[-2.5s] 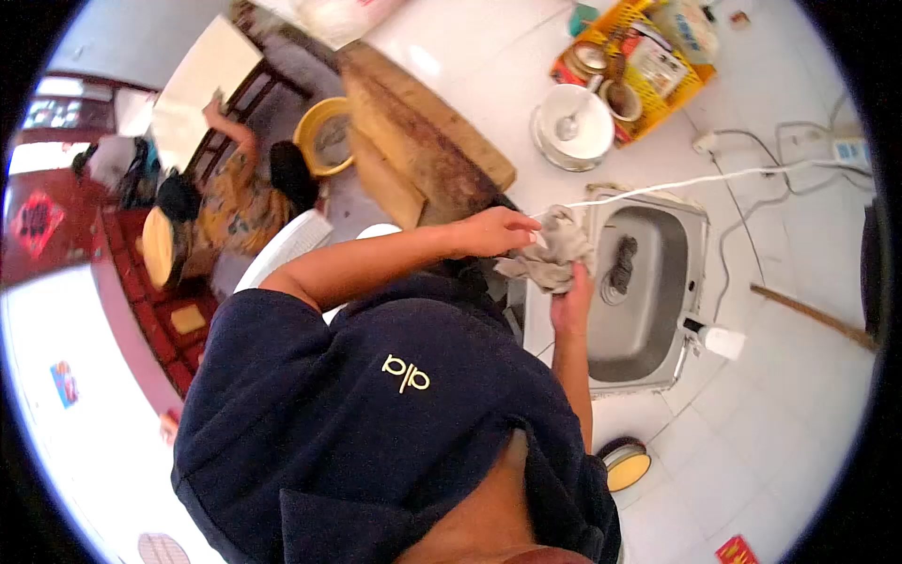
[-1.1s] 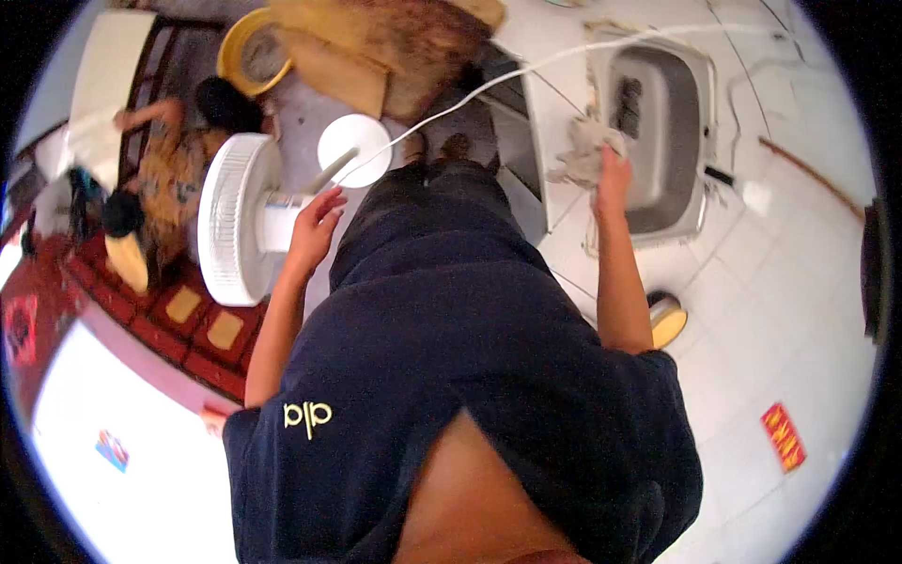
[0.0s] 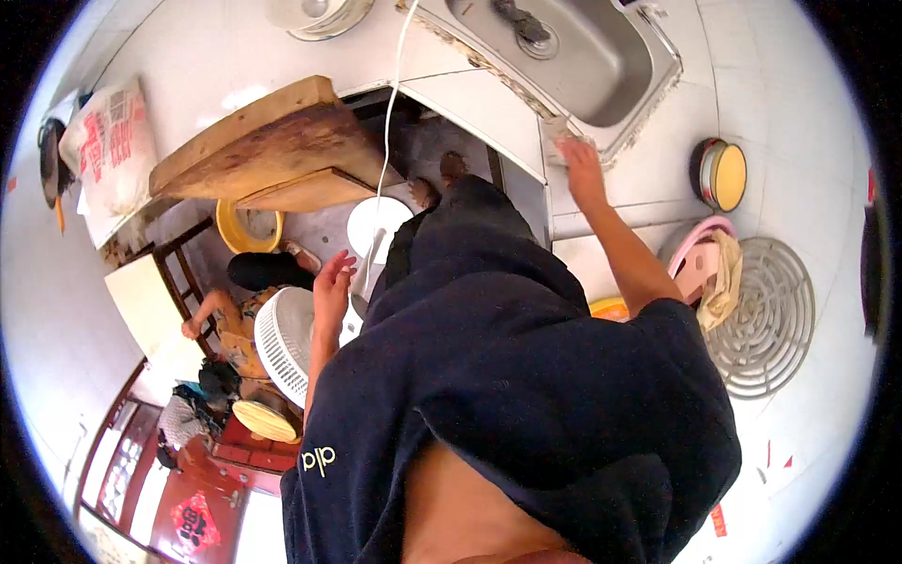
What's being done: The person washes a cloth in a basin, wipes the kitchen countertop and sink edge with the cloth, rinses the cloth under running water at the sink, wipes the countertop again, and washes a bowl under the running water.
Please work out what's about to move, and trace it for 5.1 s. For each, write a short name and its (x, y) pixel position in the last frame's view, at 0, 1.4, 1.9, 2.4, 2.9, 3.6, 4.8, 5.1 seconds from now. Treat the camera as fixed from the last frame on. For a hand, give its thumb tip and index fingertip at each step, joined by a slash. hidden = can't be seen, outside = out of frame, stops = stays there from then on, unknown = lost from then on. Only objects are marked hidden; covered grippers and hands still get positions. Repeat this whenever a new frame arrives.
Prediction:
grey-beige cleaning cloth: (560, 137) (599, 176) (648, 204) (563, 192) (557, 178) (524, 88) (494, 105) (507, 111)
left hand: (347, 266)/(348, 251) (399, 197)/(406, 186) (382, 198)/(388, 185) (387, 202)/(392, 191) (384, 199)/(390, 189) (369, 215)/(373, 205) (317, 202)/(321, 184) (267, 85)/(267, 77)
right hand: (571, 160)/(563, 138) (610, 190)/(622, 183) (645, 208)/(648, 210) (572, 183)/(571, 191) (543, 180)/(548, 178) (540, 94)/(542, 82) (502, 109)/(494, 97) (403, 12)/(399, 3)

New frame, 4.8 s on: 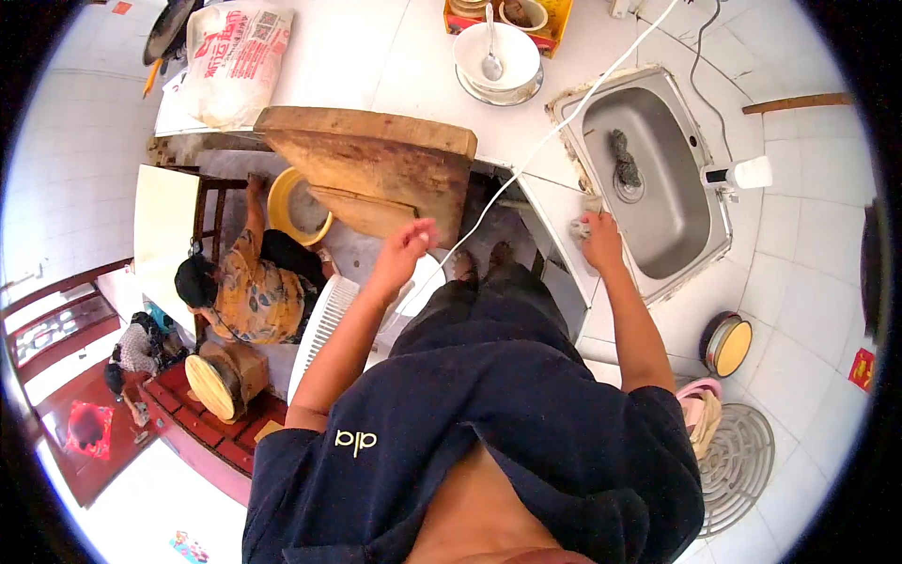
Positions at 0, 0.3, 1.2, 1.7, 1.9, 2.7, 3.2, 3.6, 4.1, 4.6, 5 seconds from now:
stack of white bowls with a spoon: (498, 63) (498, 63) (494, 65) (554, 68) (610, 99) (610, 129) (461, 76) (443, 62) (450, 59) stops
wooden pestle: (516, 11) (516, 11) (516, 11) (516, 11) (516, 11) (516, 11) (516, 11) (516, 11) (516, 11) (517, 2) outside
cream mortar bowl: (524, 14) (524, 14) (524, 14) (524, 14) (524, 14) (524, 14) (524, 14) (524, 14) (523, 14) (524, 18) (553, 14)
left hand: (424, 236)/(431, 223) (442, 115)/(437, 106) (471, 59)/(472, 60) (517, 67)/(513, 32) (568, 90)/(565, 43) (577, 113)/(583, 81) (429, 69)/(434, 66) (414, 58)/(421, 60) outside outside outside
right hand: (590, 234)/(587, 222) (564, 123)/(560, 111) (519, 63)/(534, 65) (587, 82)/(603, 69) (638, 114)/(654, 100) (633, 151)/(647, 144) (485, 86)/(506, 86) (466, 65)/(490, 68) (535, 17)/(537, 26) (537, 18)/(538, 24) (573, 12)/(568, 11)

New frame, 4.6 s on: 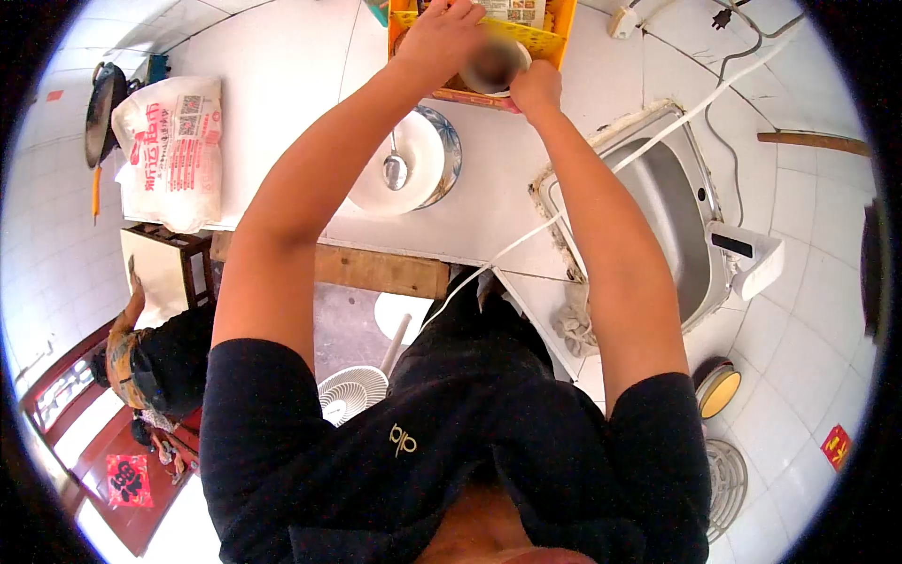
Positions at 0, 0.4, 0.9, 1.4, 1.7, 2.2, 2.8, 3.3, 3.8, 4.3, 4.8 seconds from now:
wooden pestle: (486, 59) (454, 99) (507, 170) (524, 152) (541, 159) (544, 166) stops
cream mortar bowl: (498, 66) (541, 93) (617, 189) (671, 264) (678, 285) (667, 282) (656, 270) (662, 267) (674, 267) stops
left hand: (465, 40)/(478, 30) (411, 123)/(397, 105) (492, 195)/(486, 207) (516, 177)/(498, 173) (524, 186)/(513, 169) (665, 289)/(650, 251) (653, 275)/(646, 259) (661, 274)/(653, 254) (673, 273)/(656, 248) (665, 265)/(659, 252) (667, 267)/(666, 250)
right hand: (516, 70)/(517, 76) (572, 98)/(562, 89) (656, 211)/(642, 197) (700, 287)/(689, 269) (700, 306)/(691, 290) (676, 300)/(666, 289) (724, 251)/(733, 249) (720, 267)/(734, 259) (713, 267)/(724, 253) (711, 271)/(729, 262) (677, 277)/(669, 262)

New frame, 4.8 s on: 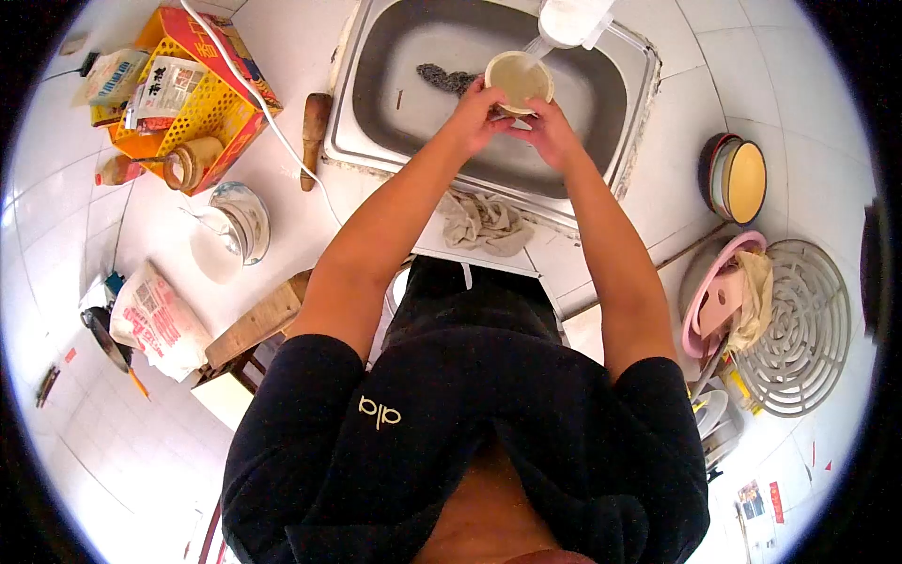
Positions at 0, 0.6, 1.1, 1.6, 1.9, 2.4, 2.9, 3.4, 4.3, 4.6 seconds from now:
cream mortar bowl: (519, 83) (524, 82) (532, 98) (534, 102) (532, 105) (551, 112) (544, 119) (541, 121) (533, 81) (532, 83)
steel wool scourer: (447, 79) (447, 79) (447, 79) (447, 79) (447, 79) (456, 84) (436, 64) stops
round metal sink strainer: (485, 96) (485, 96) (485, 96) (485, 96) (485, 96) (485, 96) (488, 97) outside hidden hidden
left hand: (505, 96)/(502, 79) (519, 123)/(522, 109) (518, 128)/(529, 113) (531, 130)/(535, 121) (511, 126)/(526, 120) (445, 86)/(451, 72) (493, 102)/(496, 87) outside (517, 89)/(513, 94) (520, 99)/(513, 102)
right hand: (527, 95)/(522, 85) (533, 92)/(554, 78) (541, 101)/(565, 92) (542, 103)/(565, 91) (541, 104)/(557, 97) (559, 109)/(581, 106) (555, 115)/(570, 114) (552, 116)/(564, 116) (533, 97)/(566, 77) (531, 99)/(561, 83)

